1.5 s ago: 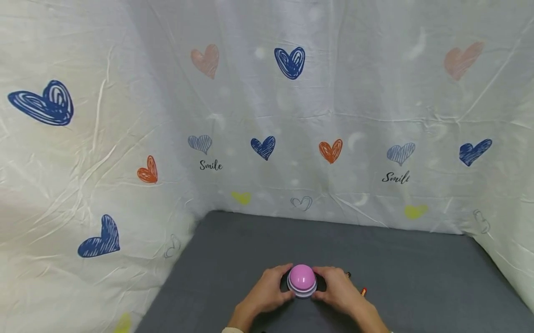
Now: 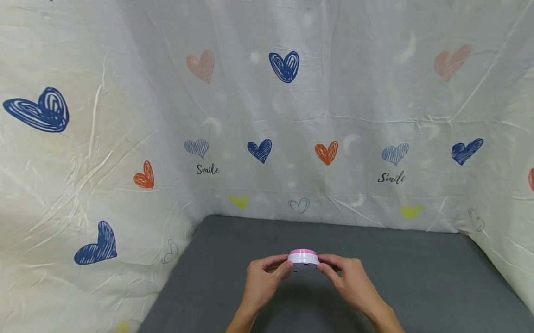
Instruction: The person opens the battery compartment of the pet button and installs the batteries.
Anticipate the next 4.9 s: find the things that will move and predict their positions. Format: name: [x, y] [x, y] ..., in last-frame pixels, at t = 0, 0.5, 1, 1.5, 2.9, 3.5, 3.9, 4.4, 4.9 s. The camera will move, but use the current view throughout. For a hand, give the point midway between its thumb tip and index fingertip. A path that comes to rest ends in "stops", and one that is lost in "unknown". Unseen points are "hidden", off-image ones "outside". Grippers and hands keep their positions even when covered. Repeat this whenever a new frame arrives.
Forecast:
pink and white round pet button: [304, 260] [305, 268] [307, 274] [308, 283] [311, 292] stops
white battery compartment cover: hidden [310, 273] [309, 281] [309, 291] [311, 299] [306, 299] stops
left hand: [276, 257] [277, 254] [280, 260] [281, 273] [285, 283] stops
right hand: [298, 259] [301, 260] [303, 271] [304, 285] [305, 285] [295, 299] stops

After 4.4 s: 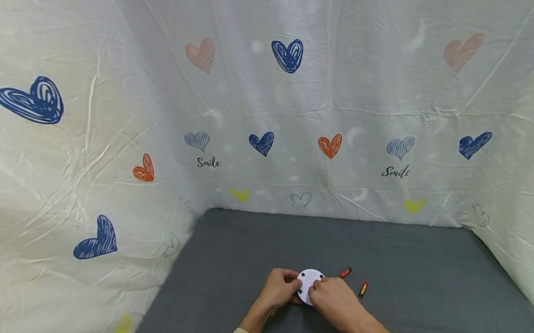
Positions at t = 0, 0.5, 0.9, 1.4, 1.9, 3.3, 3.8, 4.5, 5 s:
white battery compartment cover: [306, 293] [306, 292] [306, 292] [307, 292] [306, 291] [306, 285] [324, 269] [382, 271] [388, 281]
right hand: [300, 292] [298, 292] [298, 290] [297, 294] [295, 295] [296, 287] [314, 271] [369, 277] [372, 286]

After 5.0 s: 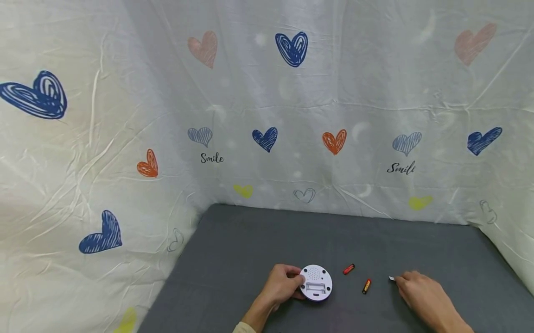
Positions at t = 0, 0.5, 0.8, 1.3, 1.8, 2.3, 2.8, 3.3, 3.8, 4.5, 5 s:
red and orange battery: [349, 269] [349, 269] [349, 269] [349, 269] [349, 269] [346, 270] [343, 267] [328, 270] [320, 279] [315, 287] [312, 287]
white battery compartment cover: [392, 278] [395, 283] [394, 283] hidden hidden hidden hidden [400, 286] stops
right hand: [376, 283] [377, 288] [375, 284] [350, 263] [331, 265] [331, 268] [327, 265] [311, 267] [305, 277] [299, 284] [296, 284]

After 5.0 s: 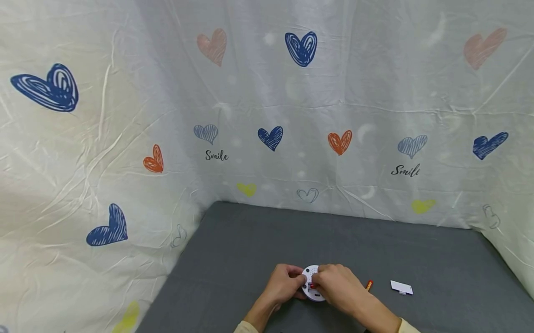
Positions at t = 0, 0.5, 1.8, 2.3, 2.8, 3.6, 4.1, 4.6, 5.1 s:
right hand: [298, 283] [305, 276] [308, 279] [308, 280] [309, 276] [335, 268] [345, 279] [350, 286] [345, 286]

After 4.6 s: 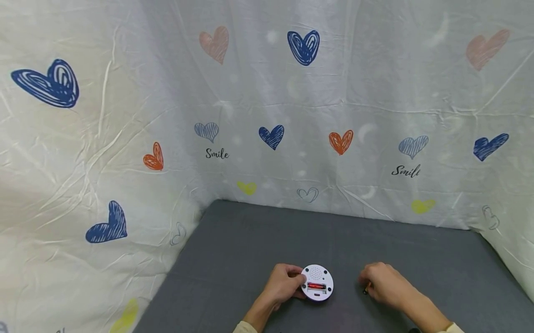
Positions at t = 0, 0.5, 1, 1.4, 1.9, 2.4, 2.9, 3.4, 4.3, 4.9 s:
red and orange battery: [367, 289] [360, 287] [335, 277] [317, 281] [309, 288] [308, 290] [309, 290] [315, 291] hidden hidden
right hand: [349, 285] [344, 285] [317, 275] [300, 278] [294, 285] [295, 287] [294, 287] [306, 275] [298, 279] [299, 279]

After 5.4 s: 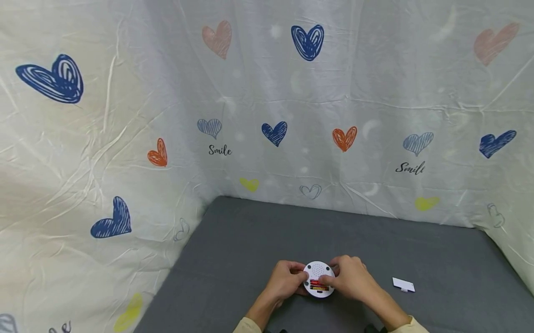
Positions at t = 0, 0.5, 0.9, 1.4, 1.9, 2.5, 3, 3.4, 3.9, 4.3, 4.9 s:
white battery compartment cover: [404, 285] [404, 285] [404, 285] [404, 285] [398, 282] [383, 268] [351, 267] [331, 277] [315, 283] stops
right hand: [307, 271] [341, 255] [366, 260] [379, 277] [382, 284] [368, 273] [338, 271] [318, 280] [306, 287] [304, 286] [301, 282]

